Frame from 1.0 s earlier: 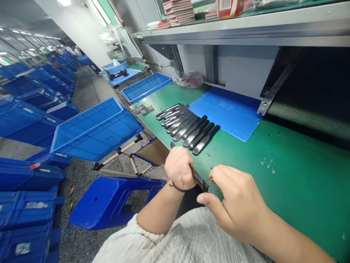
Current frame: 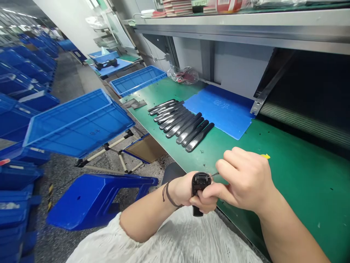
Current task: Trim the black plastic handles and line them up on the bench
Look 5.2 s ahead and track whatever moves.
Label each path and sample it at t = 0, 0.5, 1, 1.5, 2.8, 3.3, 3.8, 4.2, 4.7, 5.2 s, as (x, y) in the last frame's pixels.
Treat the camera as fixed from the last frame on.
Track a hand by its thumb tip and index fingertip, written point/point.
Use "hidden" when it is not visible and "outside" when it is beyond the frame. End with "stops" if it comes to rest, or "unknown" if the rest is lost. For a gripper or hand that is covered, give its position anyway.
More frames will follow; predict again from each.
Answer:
yellow utility knife: (242, 166) (243, 164) (228, 171) (240, 174) (237, 167) (225, 156) (234, 152) (243, 156) (249, 160) (247, 152)
black plastic handle: (200, 192) (199, 190) (192, 169) (196, 173) (193, 164) (194, 172) (204, 173) (197, 175) (199, 180) (199, 168)
left hand: (217, 192)/(198, 196) (218, 189)/(197, 189) (196, 151)/(190, 172) (201, 152)/(193, 170) (199, 151)/(191, 162) (209, 161)/(195, 169) (212, 150)/(217, 174) (206, 153)/(207, 172) (209, 157)/(206, 175) (207, 152)/(210, 165)
right hand: (202, 184)/(229, 180) (205, 177)/(231, 181) (196, 194)/(212, 176) (196, 184)/(218, 182) (199, 167)/(219, 173) (212, 155)/(209, 149) (219, 149)/(217, 154) (212, 167)/(228, 160) (207, 163)/(231, 169) (231, 149)/(230, 137)

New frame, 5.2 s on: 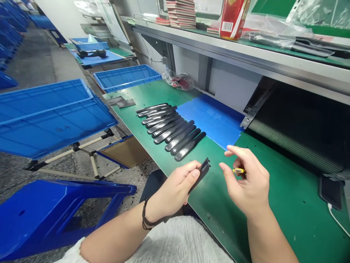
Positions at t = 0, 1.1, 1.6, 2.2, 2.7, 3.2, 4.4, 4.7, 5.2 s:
yellow utility knife: (239, 172) (273, 145) outside (261, 158) (212, 191) (169, 215) (191, 198) (202, 191) (229, 169)
black plastic handle: (190, 184) (196, 153) (188, 144) stops
black plastic handle: hidden hidden hidden (210, 188) (181, 199) (140, 167) (161, 164) (161, 169) (188, 181)
left hand: (200, 168)/(201, 180) (198, 157)/(202, 147) (197, 145)/(202, 139) (207, 172)/(229, 181) (174, 183)/(192, 195) (134, 155)/(147, 163) (160, 164)/(169, 154) (161, 163)/(166, 163) (183, 180)/(189, 181)
right hand: (224, 166)/(224, 155) (268, 141)/(274, 139) (324, 142)/(337, 145) (237, 156)/(240, 152) (196, 182)/(193, 187) (154, 209)/(154, 200) (182, 195)/(172, 192) (186, 187)/(191, 190) (197, 177)/(215, 170)

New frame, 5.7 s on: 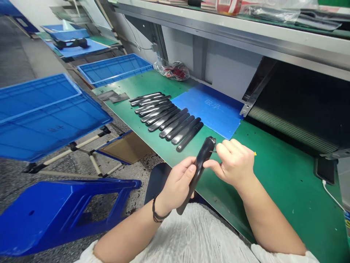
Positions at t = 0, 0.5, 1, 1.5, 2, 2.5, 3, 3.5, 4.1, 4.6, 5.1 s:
yellow utility knife: (235, 153) (221, 158) (217, 161) (206, 171) (205, 172) (193, 177) (204, 193) (207, 181) (222, 175) (218, 163) (221, 173)
black plastic handle: (197, 173) (195, 162) (192, 158) (180, 148) (165, 147) (156, 147) (171, 169) (174, 175) (181, 179) (186, 188) (193, 185)
left hand: (195, 163)/(200, 166) (193, 149)/(198, 160) (190, 142)/(196, 154) (175, 130)/(183, 143) (155, 129)/(164, 140) (145, 135)/(153, 142) (178, 178)/(180, 171) (183, 178)/(180, 184) (180, 169)/(185, 182) (186, 169)/(189, 184) (189, 189)/(185, 193)
right hand: (202, 161)/(222, 160) (190, 173)/(210, 166) (186, 175)/(206, 170) (171, 200)/(196, 183) (176, 186)/(191, 179) (182, 181)/(179, 164) (186, 194)/(187, 191) (175, 222)/(197, 192) (184, 191)/(201, 181) (202, 172)/(208, 168) (197, 199)/(217, 185)

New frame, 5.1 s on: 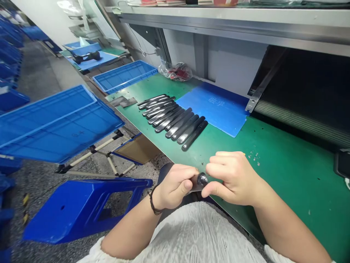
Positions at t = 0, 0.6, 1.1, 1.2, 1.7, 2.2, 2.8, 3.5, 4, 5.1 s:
yellow utility knife: (224, 169) (219, 169) (220, 172) (224, 167) (229, 169) (232, 167) (230, 163) (220, 165) (213, 167) (210, 167)
black plastic handle: (196, 182) (196, 181) (192, 184) (193, 181) (192, 179) (194, 182) (195, 187) (192, 172) (182, 162) (167, 150)
left hand: (192, 185)/(189, 190) (190, 186)/(190, 191) (188, 191)/(192, 190) (188, 190)/(191, 189) (186, 185)/(184, 187) (191, 177)/(190, 188) (194, 156)/(200, 176) (183, 134)/(191, 159) (172, 123)/(183, 149) (146, 120)/(159, 132)
right hand: (199, 195)/(221, 182) (197, 205)/(210, 182) (193, 207)/(215, 188) (193, 204)/(214, 188) (190, 197)/(216, 184) (194, 190)/(214, 178) (196, 181)/(212, 173) (188, 185)/(206, 174) (181, 198)/(204, 180) (186, 181)/(193, 171)

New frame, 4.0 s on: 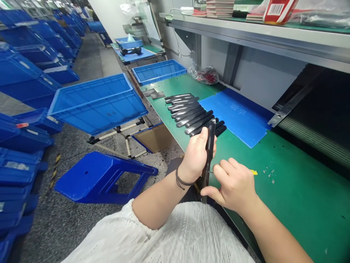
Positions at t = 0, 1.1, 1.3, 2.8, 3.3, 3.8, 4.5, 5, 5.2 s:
yellow utility knife: (234, 172) (228, 172) hidden (277, 156) (325, 139) outside (242, 164) (248, 191) (202, 187)
black plastic handle: (208, 160) (189, 146) (179, 144) (217, 141) stops
black plastic handle: hidden hidden hidden hidden hidden outside (215, 166) (196, 163) (174, 146)
left hand: (209, 123)/(209, 148) (177, 115)/(186, 128) (170, 120)/(178, 129) unknown
right hand: (201, 193)/(220, 183) (203, 178)/(210, 171) (234, 173)/(212, 157) (267, 158)/(268, 148) unknown

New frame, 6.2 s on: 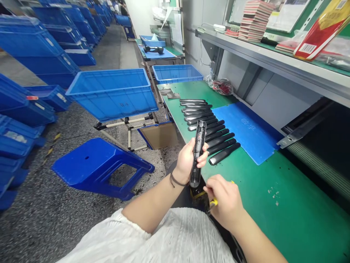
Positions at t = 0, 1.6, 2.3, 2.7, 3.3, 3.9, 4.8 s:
yellow utility knife: (219, 197) (272, 179) (250, 179) (245, 180) (235, 184) (230, 185) (241, 197)
black plastic handle: (198, 153) hidden (229, 165) (220, 159) (209, 151) (195, 142) (207, 170)
right hand: (209, 187)/(206, 193) (242, 170)/(254, 177) (220, 179)/(232, 180) (216, 180)/(228, 182) (205, 183)/(219, 188) (215, 185)/(211, 168) (224, 197)/(225, 195)

